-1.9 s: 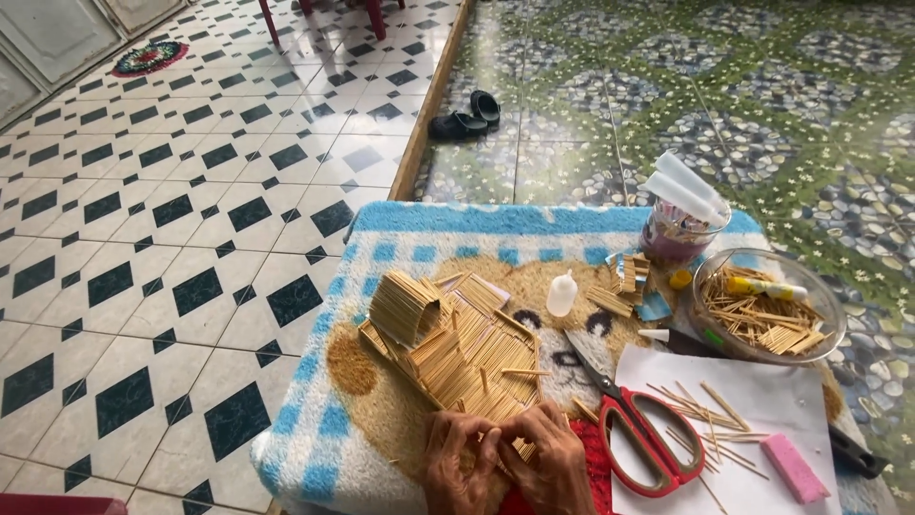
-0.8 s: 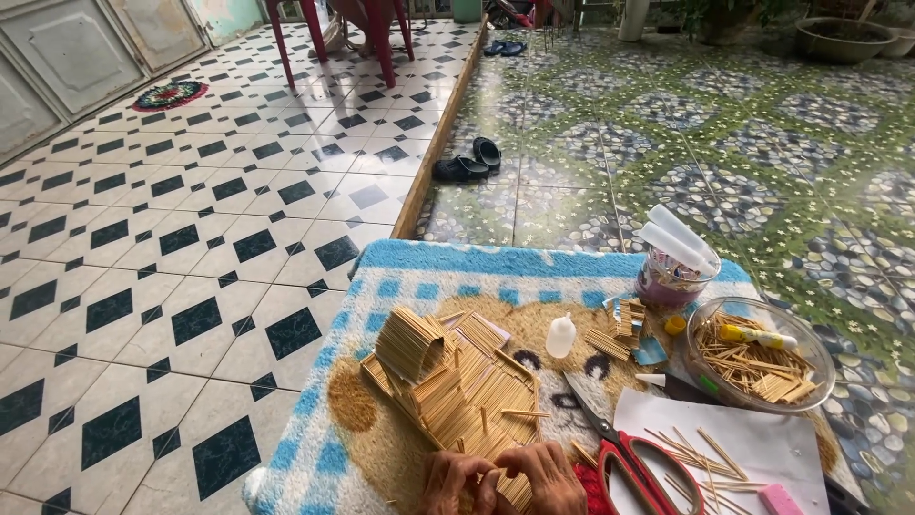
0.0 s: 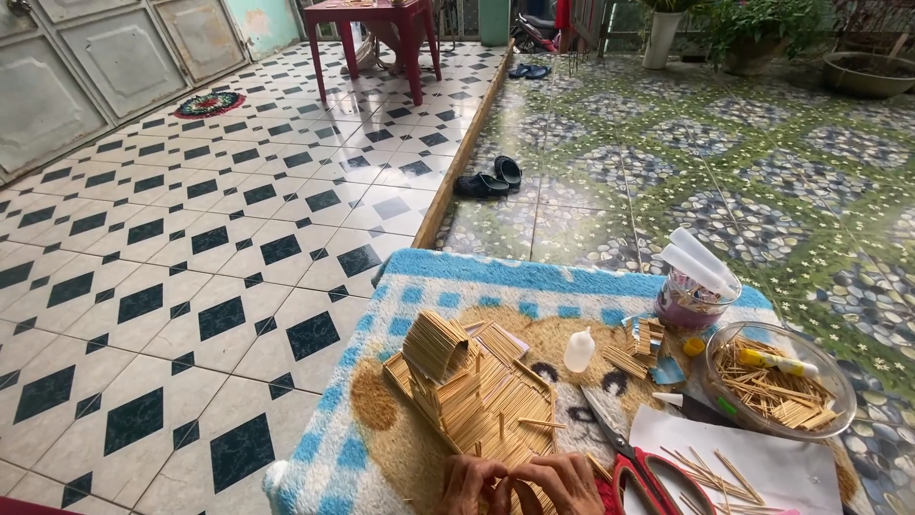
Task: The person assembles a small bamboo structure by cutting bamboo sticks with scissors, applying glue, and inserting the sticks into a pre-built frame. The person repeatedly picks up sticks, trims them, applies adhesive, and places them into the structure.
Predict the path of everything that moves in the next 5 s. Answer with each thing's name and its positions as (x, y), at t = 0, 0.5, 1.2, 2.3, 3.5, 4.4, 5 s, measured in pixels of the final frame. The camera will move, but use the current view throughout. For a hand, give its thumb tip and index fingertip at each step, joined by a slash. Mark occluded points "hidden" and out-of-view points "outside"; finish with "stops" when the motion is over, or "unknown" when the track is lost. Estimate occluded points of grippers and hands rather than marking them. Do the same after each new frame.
left hand: (513, 477)/(508, 475) (504, 475)/(510, 478) (507, 482)/(504, 479) (508, 470)/(510, 473) (516, 472)/(507, 477) (516, 478)/(507, 470) (485, 473)/(501, 463)
right hand: (508, 486)/(509, 469) (507, 481)/(509, 474) (515, 488)/(513, 484) (523, 474)/(510, 471) (532, 489)/(519, 454) (521, 494)/(509, 462) (530, 497)/(514, 460)

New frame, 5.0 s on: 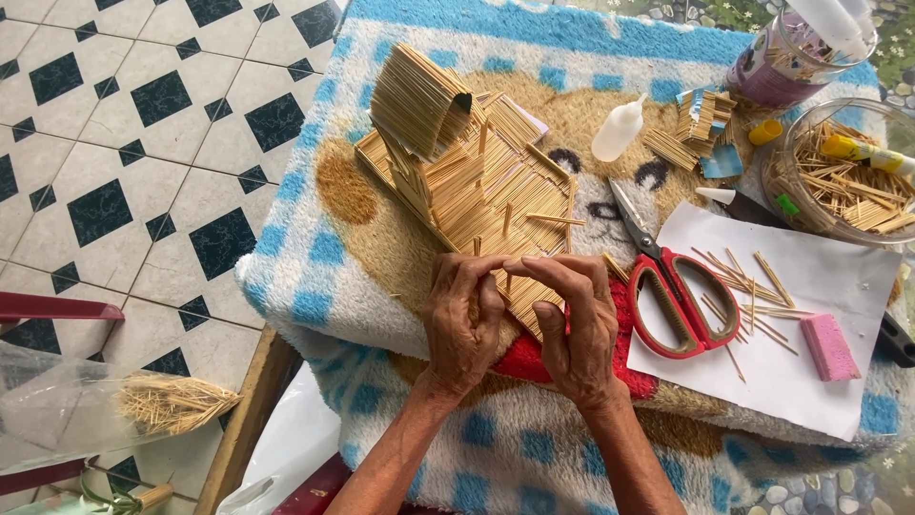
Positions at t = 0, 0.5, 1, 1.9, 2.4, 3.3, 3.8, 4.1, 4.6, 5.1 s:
small white glue bottle: (618, 130) (618, 130) (618, 130) (633, 185) (583, 290) (562, 287) (558, 286) (552, 284) (543, 282) (541, 282)
left hand: (488, 272)/(509, 260) (509, 273)/(508, 265) (512, 273)/(509, 272) (504, 268)/(503, 267) (503, 269)/(500, 266) (493, 269)/(487, 267) (495, 271)/(488, 269) (492, 271)/(483, 272) (487, 270)/(481, 275) (485, 270)/(477, 276)
right hand: (547, 302)/(530, 258) (548, 301)/(531, 254) (609, 259)/(591, 228) (617, 217)/(643, 165) (586, 309)/(580, 269) (568, 305)/(552, 266) (568, 308)/(549, 267) (563, 307)/(545, 269) (553, 304)/(533, 265) (551, 306)/(532, 263)

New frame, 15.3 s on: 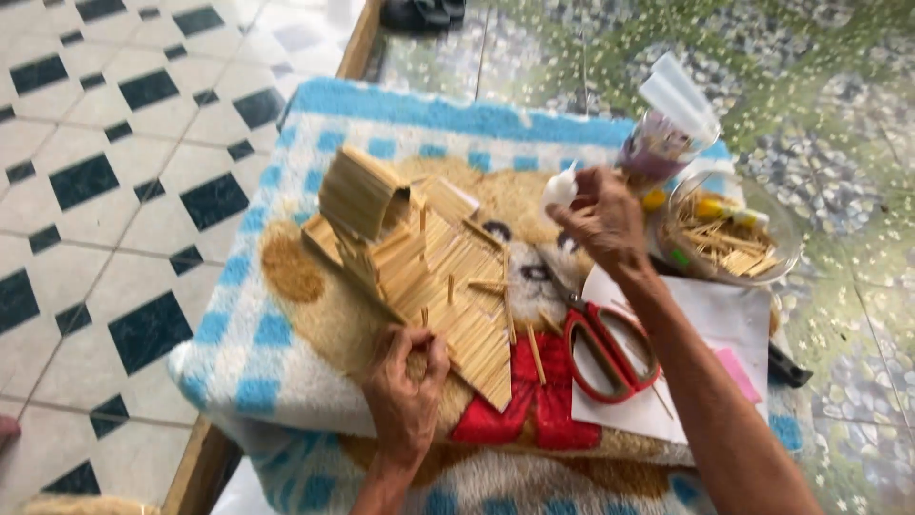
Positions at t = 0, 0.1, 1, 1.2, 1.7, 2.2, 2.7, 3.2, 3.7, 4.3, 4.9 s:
left hand: (436, 342)/(434, 345) (438, 340)/(434, 344) (440, 348)/(436, 336) (438, 366)/(426, 337) (439, 352)/(427, 338) (448, 334)/(443, 326) (445, 336)/(442, 326) (320, 321)/(331, 312) (259, 279)/(271, 271) stops
right hand: (551, 207)/(570, 188) (541, 212)/(564, 192) (481, 360)/(487, 338) (462, 355)/(472, 330) (474, 342)/(475, 332) (464, 352)/(471, 320) (443, 339)/(448, 327) (440, 341)/(445, 336) (452, 347)/(456, 337) (456, 338)/(463, 328) (449, 325)/(457, 318)

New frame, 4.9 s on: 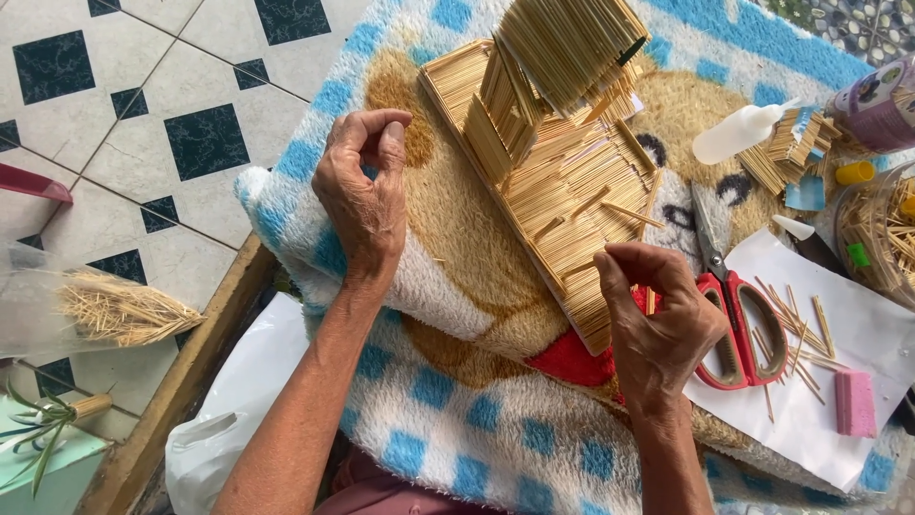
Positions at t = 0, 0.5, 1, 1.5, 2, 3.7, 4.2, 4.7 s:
left hand: (392, 121)/(406, 121) (394, 126)/(408, 123) (539, 248)/(539, 231) (581, 273)/(582, 256) (583, 272)/(587, 262) (557, 291)/(560, 277) (608, 277)/(599, 265) (601, 279)/(587, 263)
right hand: (597, 254)/(613, 249) (581, 265)/(593, 270) (576, 267)/(592, 271) (586, 258)/(599, 260) (594, 272)/(605, 270) (598, 285)/(603, 287) (631, 273)/(633, 267) (610, 282)/(619, 270)

